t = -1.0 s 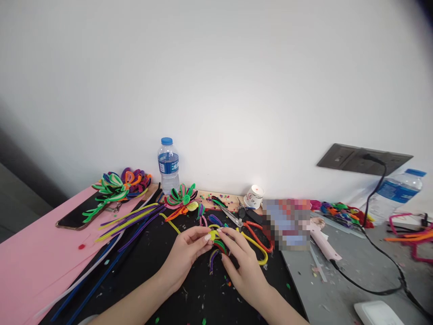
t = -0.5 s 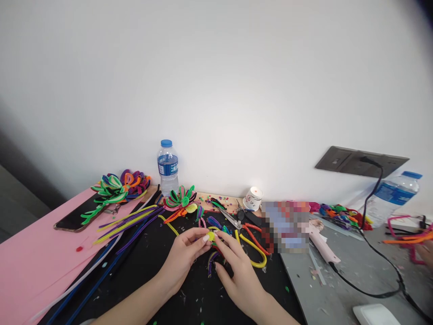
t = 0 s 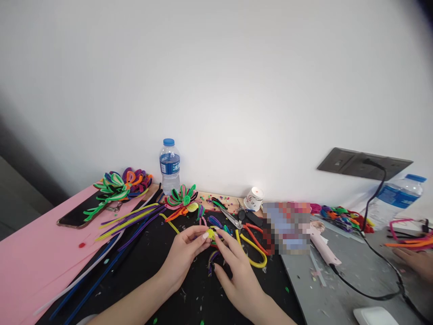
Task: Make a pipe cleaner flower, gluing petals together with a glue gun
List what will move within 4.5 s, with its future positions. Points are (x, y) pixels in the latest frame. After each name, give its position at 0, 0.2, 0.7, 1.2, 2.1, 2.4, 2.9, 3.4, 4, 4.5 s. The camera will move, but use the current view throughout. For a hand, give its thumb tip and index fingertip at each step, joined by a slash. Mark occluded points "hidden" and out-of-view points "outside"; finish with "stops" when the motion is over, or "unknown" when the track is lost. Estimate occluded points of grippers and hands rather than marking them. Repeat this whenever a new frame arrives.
small yellow pipe cleaner coil: (211, 234) (210, 233) (211, 234) (213, 236) (213, 240) (213, 240) (211, 239) (211, 238) (211, 238) (216, 243)
left hand: (204, 232)/(206, 226) (204, 231)/(205, 226) (204, 232)/(205, 226) (206, 236)/(208, 226) (210, 239)/(211, 232) (209, 239)/(211, 233) (209, 237)/(209, 232) (207, 238)/(208, 232) (208, 239)/(209, 232) (213, 243)/(212, 233)

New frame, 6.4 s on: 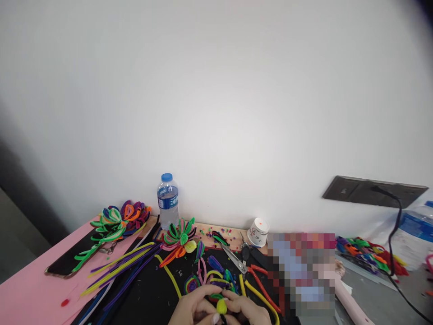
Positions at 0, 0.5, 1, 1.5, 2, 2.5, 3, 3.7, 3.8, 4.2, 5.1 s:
small yellow pipe cleaner coil: (222, 307) (222, 308) (221, 308) (224, 303) (228, 298) (224, 306) (222, 311) (221, 313) (221, 313) (222, 309) (220, 309)
left hand: (217, 316)/(218, 291) (217, 314)/(220, 290) (214, 317)/(220, 288) (215, 316)/(218, 290) (209, 303)/(213, 286) (212, 309)/(215, 290) (214, 315)/(217, 300) (215, 313)/(217, 305) (215, 312)/(216, 306) (213, 312)/(214, 299) (214, 312)/(214, 305)

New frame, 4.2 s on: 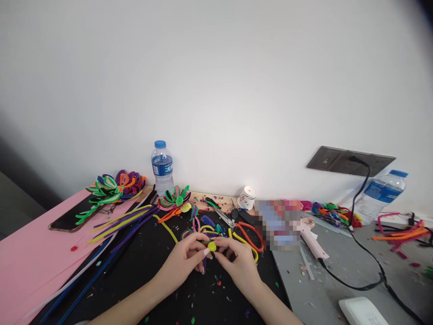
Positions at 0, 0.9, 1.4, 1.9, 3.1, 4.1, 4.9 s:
small yellow pipe cleaner coil: (212, 246) (211, 246) (210, 245) (210, 247) (200, 233) (205, 239) (204, 240)
pink hot glue gun: (309, 238) (309, 238) (309, 238) (309, 238) (301, 228) (242, 241) (241, 239)
left hand: (205, 247)/(206, 241) (206, 247)/(206, 244) (206, 248)/(206, 241) (208, 248)/(208, 242) (195, 232)/(195, 224) (199, 238)/(197, 231) (199, 239)/(198, 231)
right hand: (213, 251)/(208, 244) (213, 250)/(209, 240) (209, 249)/(212, 248) (209, 249)/(210, 249) (294, 227)/(303, 225) (232, 246)/(229, 252) (231, 246)/(228, 254)

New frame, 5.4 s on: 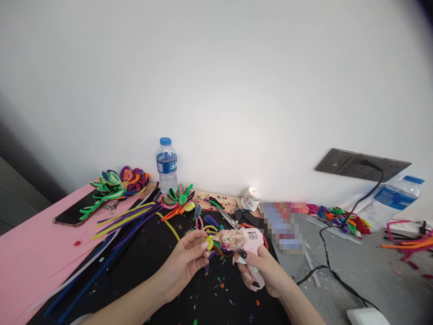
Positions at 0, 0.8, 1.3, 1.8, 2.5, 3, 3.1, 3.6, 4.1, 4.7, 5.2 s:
small yellow pipe cleaner coil: (209, 243) (210, 242) (209, 242) (208, 241) (209, 242) (215, 244) (215, 245) (219, 245) (225, 244) (226, 249) (225, 251)
pink hot glue gun: (246, 243) (246, 243) (250, 239) (281, 220) (311, 228) (314, 237) stops
left hand: (204, 241)/(203, 234) (204, 241)/(204, 233) (204, 241)/(205, 234) (202, 238)/(203, 232) (203, 239)/(205, 235) (209, 240)/(210, 238) (210, 241)/(211, 239) (212, 243)/(211, 240) (212, 250)/(217, 241) (210, 254)/(225, 246) (209, 256)/(225, 247)
right hand: (235, 248)/(231, 256) (235, 247)/(233, 255) (239, 242)/(238, 246) (267, 222)/(267, 217) (307, 232)/(316, 230) (211, 254)/(210, 253) (211, 250)/(213, 252) (217, 246)/(219, 245) (224, 243)/(226, 246) (224, 246)/(227, 247) (222, 248)/(223, 250)

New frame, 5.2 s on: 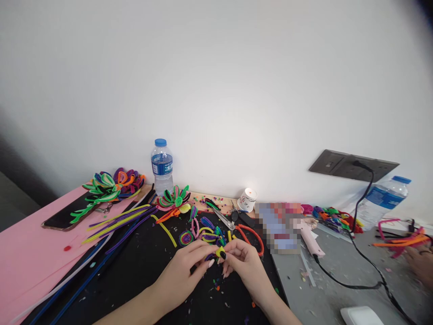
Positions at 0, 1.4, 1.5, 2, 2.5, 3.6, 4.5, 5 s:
left hand: (204, 259)/(220, 249) (206, 262)/(224, 250) (206, 263)/(224, 251) (207, 266)/(220, 256) (207, 267)/(217, 263) (205, 261)/(214, 265) (205, 257)/(215, 255) (207, 256)/(213, 248)
right hand: (217, 250)/(218, 252) (220, 251)/(218, 255) (221, 252)/(218, 257) (222, 255)/(215, 260) (220, 258)/(212, 263) (217, 259)/(211, 264) (212, 256)/(213, 258) (214, 255)/(214, 259)

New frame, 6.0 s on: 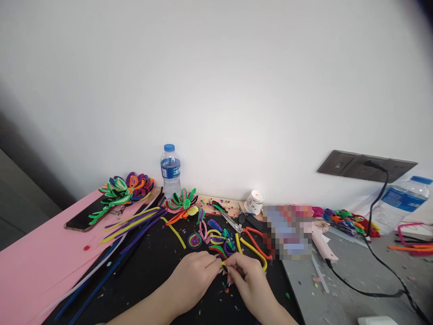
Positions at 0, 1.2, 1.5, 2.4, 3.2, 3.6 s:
left hand: (216, 269)/(214, 274) (217, 264)/(219, 261) (218, 265)/(220, 262) (218, 265)/(220, 262) (215, 269)/(217, 276) (213, 261)/(224, 261)
right hand: (226, 264)/(222, 273) (218, 259)/(225, 265) (217, 264)/(225, 266) (218, 262)/(224, 266) (224, 267)/(224, 274) (223, 259)/(224, 264)

